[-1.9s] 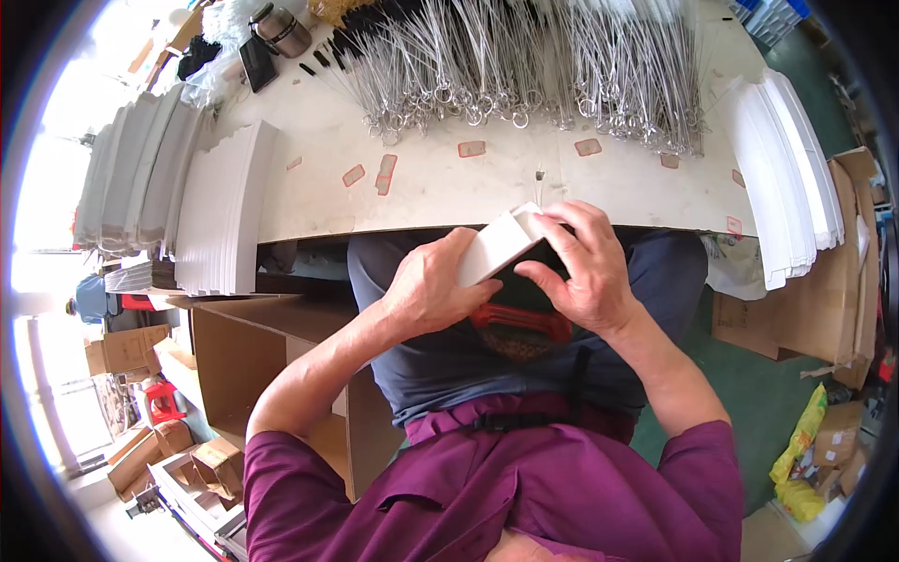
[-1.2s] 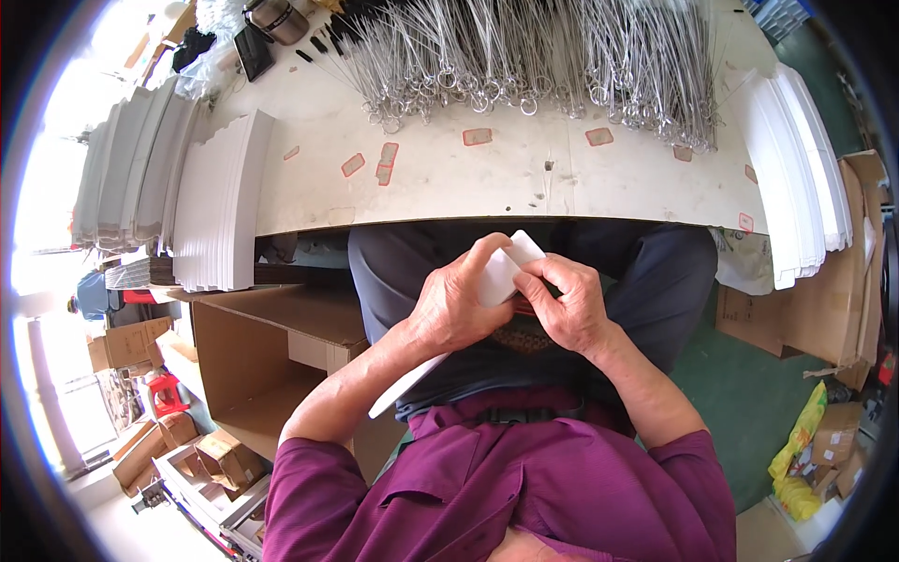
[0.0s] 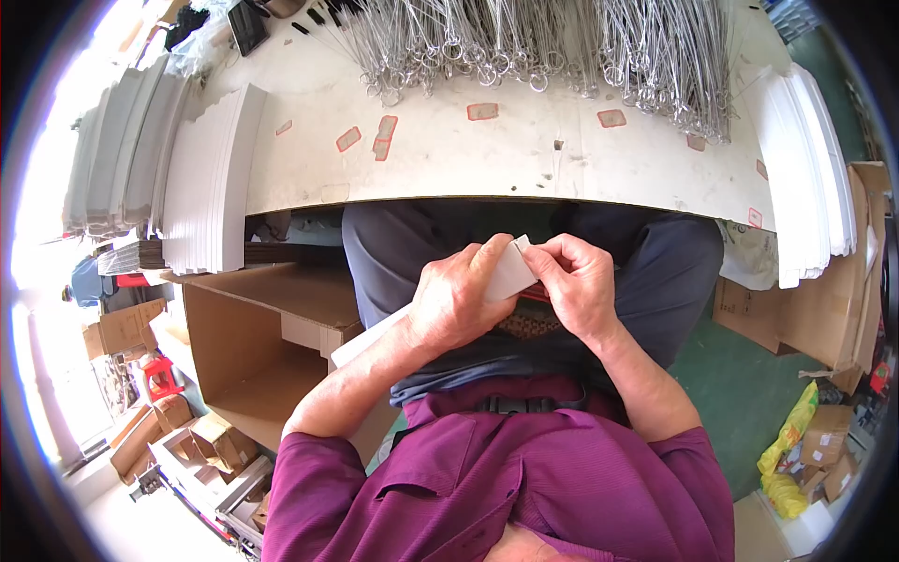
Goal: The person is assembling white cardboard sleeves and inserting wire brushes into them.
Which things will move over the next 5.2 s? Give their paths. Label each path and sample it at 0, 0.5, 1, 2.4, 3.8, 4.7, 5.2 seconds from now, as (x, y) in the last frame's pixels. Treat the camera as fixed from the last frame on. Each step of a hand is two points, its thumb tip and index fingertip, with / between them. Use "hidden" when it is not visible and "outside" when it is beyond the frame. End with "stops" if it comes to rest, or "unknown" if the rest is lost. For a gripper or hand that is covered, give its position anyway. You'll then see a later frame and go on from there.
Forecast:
long white cardboard sleeve: (438, 303) (488, 273) (452, 293) (417, 164) stops
set of black-bristled wire brushes: hidden hidden hidden (457, 6) outside (703, 124) (695, 122)
left hand: (506, 289)/(507, 236) (504, 284)/(498, 227) (511, 284)/(502, 228) (461, 58)/(453, 51) (265, 20)/(273, 30) (564, 209)/(568, 214) (576, 106)/(564, 97)
right hand: (527, 251)/(528, 260) (503, 276)/(518, 234) (506, 268)/(511, 239) (476, 65)/(476, 39) (410, 65)/(410, 23) (718, 104)/(660, 80) (685, 132)/(653, 133)

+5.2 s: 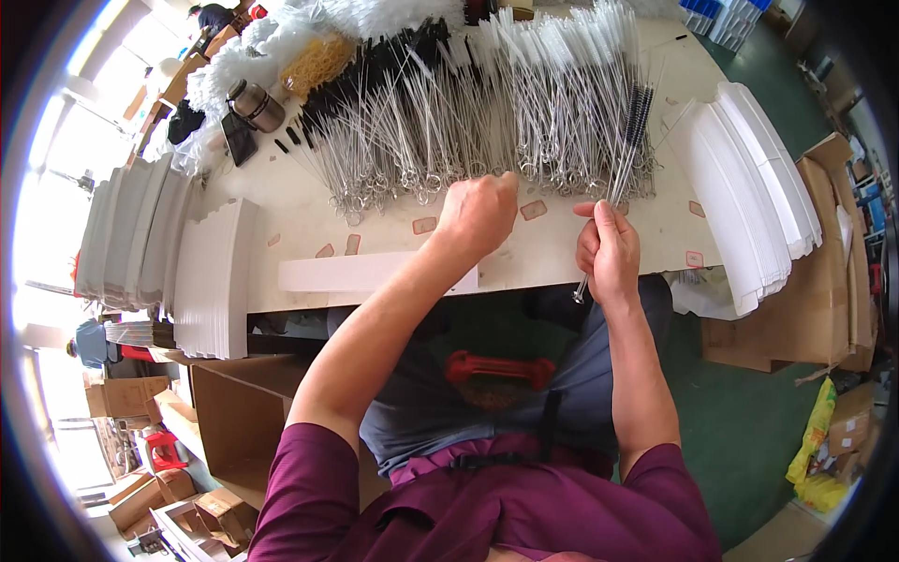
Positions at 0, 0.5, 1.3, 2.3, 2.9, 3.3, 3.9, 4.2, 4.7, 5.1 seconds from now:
set of black-bristled wire brushes: (615, 190) (587, 183) (542, 104) (458, 233) (498, 262) (506, 270) (482, 302) (469, 318) (475, 322) (484, 323)
set of white-bristled wire brushes: (499, 119) (490, 97) (337, 194) (425, 302) (452, 319) (439, 340) (437, 338) (433, 337) (455, 329) (473, 329)
left hand: (510, 201)/(499, 195) (491, 151)/(494, 150) (167, 96)/(218, 64) (356, 236)/(374, 251) (355, 268)/(362, 278) (332, 295)/(334, 298) (347, 250)/(359, 260) (358, 256)/(366, 266) (407, 310)/(405, 295) (424, 321)/(427, 310)
right hand: (606, 202)/(579, 211) (577, 178)/(549, 191) (533, 132)/(514, 153) (476, 287)/(452, 295) (509, 289)/(475, 309) (512, 300)/(472, 318) (480, 351)/(455, 358) (474, 375)/(454, 386) (490, 359)/(476, 378) (507, 357)/(496, 392)

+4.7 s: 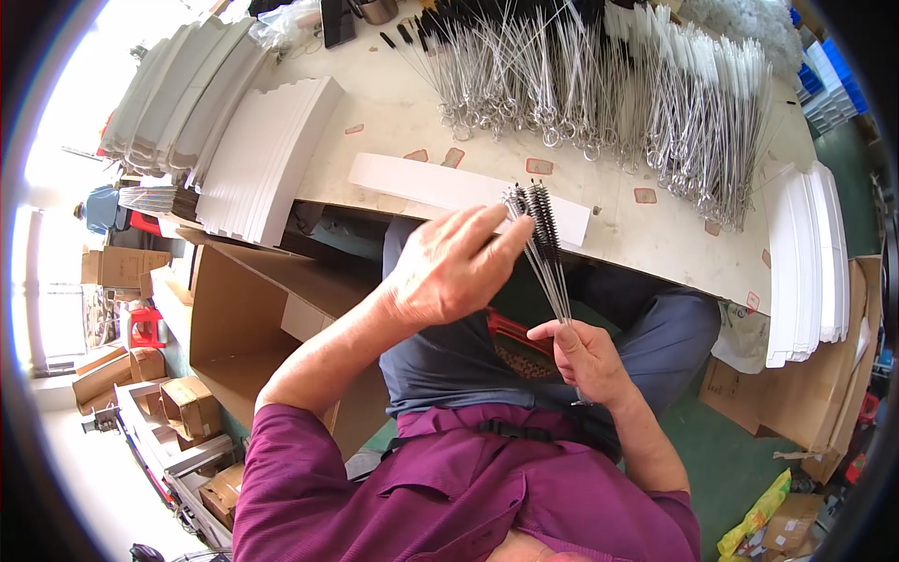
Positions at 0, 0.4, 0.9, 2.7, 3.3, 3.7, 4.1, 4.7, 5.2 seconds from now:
long white cardboard sleeve: (465, 192) (465, 192) (465, 192) (396, 169) (454, 216) (480, 262) (458, 305) (470, 309) (459, 314)
set of black-bristled wire brushes: (553, 281) (563, 285) (554, 283) (525, 304) (563, 298) (597, 303) (631, 308) (560, 300) (559, 304)
set of white-bristled wire brushes: (542, 281) (550, 288) (538, 276) (520, 307) (557, 300) hidden hidden hidden hidden
left hand: (506, 245)/(519, 229) (516, 263)/(514, 252) (564, 273)/(561, 289) (376, 133)/(400, 121) (428, 194)/(463, 184) (504, 359)/(509, 333) (485, 327)/(498, 288) (519, 330)/(514, 272) (508, 331)/(507, 276)
right hand: (559, 324)/(532, 338) (578, 327)/(550, 359) (572, 320)/(572, 292) (562, 341)/(549, 307) (528, 318)/(575, 243) (534, 324)/(557, 271) (521, 339)/(545, 265) (585, 273)/(576, 261) (580, 294)/(577, 283)

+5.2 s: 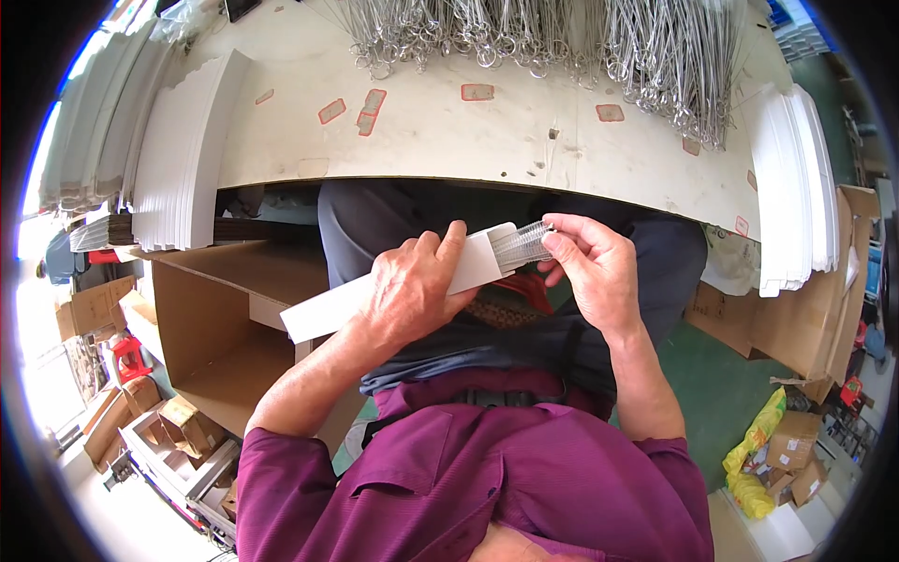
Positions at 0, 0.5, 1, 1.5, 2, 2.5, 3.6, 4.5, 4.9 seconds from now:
long white cardboard sleeve: (402, 284) (405, 293) (474, 278) (481, 289) (479, 287) (476, 285) (234, 110) (223, 147) (223, 147)
left hand: (472, 284)/(459, 222) (479, 290)/(464, 226) (488, 299)/(490, 232) (489, 306)/(492, 250) (497, 302)/(479, 249) (495, 300)/(477, 246) (233, 124)/(229, 128) (339, 139)/(343, 116) (338, 138)/(343, 114)
right hand: (547, 233)/(542, 219) (496, 262)/(494, 239) (510, 262)/(506, 238) (512, 260)/(503, 277) (499, 256)/(502, 266) (489, 281)/(491, 255) (555, 213)/(550, 203) (755, 253)/(783, 230) (770, 260)/(795, 244)

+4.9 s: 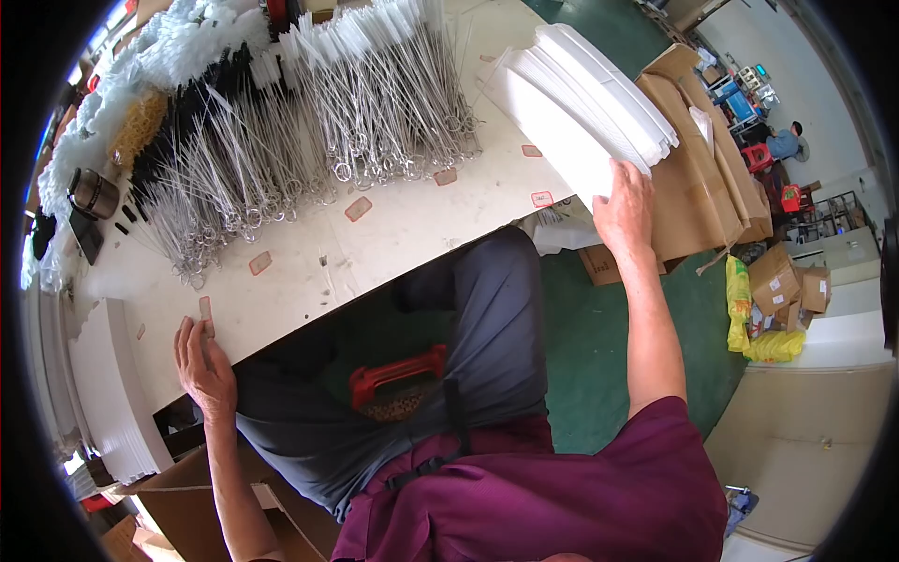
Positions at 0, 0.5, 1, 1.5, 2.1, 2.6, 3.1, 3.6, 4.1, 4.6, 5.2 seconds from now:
long white cardboard sleeve: (553, 129) (346, 212) (284, 319) (288, 333) (291, 341) (291, 348) (301, 337) (290, 305) (300, 304) (305, 303) (314, 358)
left hand: (204, 343)/(197, 322) (318, 355)/(294, 303) (332, 327)/(312, 270) unknown
right hand: (602, 194)/(616, 161) (467, 256)/(455, 201) (385, 297)/(359, 257) (374, 311)/(376, 257) (371, 304)/(381, 292) (384, 288)/(374, 298) (366, 325)/(341, 280) (364, 285)/(336, 251) (377, 305)/(344, 261) (394, 284)/(371, 242) (367, 330)/(346, 299)

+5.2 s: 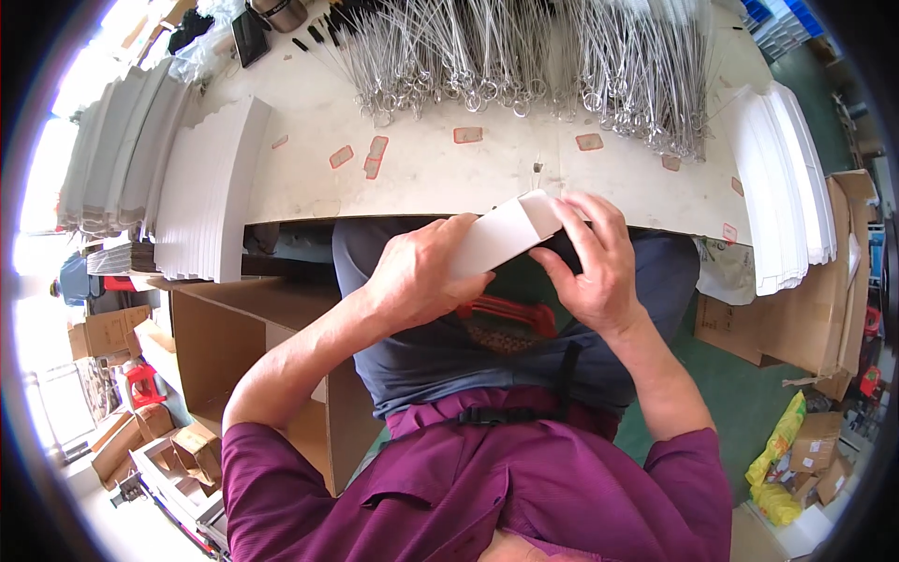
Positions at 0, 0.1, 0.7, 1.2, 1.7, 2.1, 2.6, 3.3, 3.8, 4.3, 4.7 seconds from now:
long white cardboard sleeve: (475, 250) (469, 256) (450, 315) (449, 330) (444, 345) (483, 307) (482, 307) (483, 295) (387, 221) (418, 174) (418, 174)
left hand: (483, 281)/(478, 219) (479, 285)/(473, 222) (484, 308)/(480, 248) (495, 317)/(497, 269) (503, 317)/(489, 272) (489, 322)/(481, 286) (497, 324)/(487, 277) (495, 319)/(488, 265) (424, 236)/(421, 181) (416, 95)/(411, 77) (410, 80)/(406, 82)
right hand: (543, 253)/(547, 214) (540, 263)/(552, 228) (508, 284)/(510, 271) (503, 295)/(507, 271) (502, 289)/(500, 284) (508, 284)/(510, 291) (508, 295)/(507, 286) (493, 300)/(499, 263) (540, 228)/(553, 196) (549, 197)/(557, 163) (553, 194)/(563, 167)

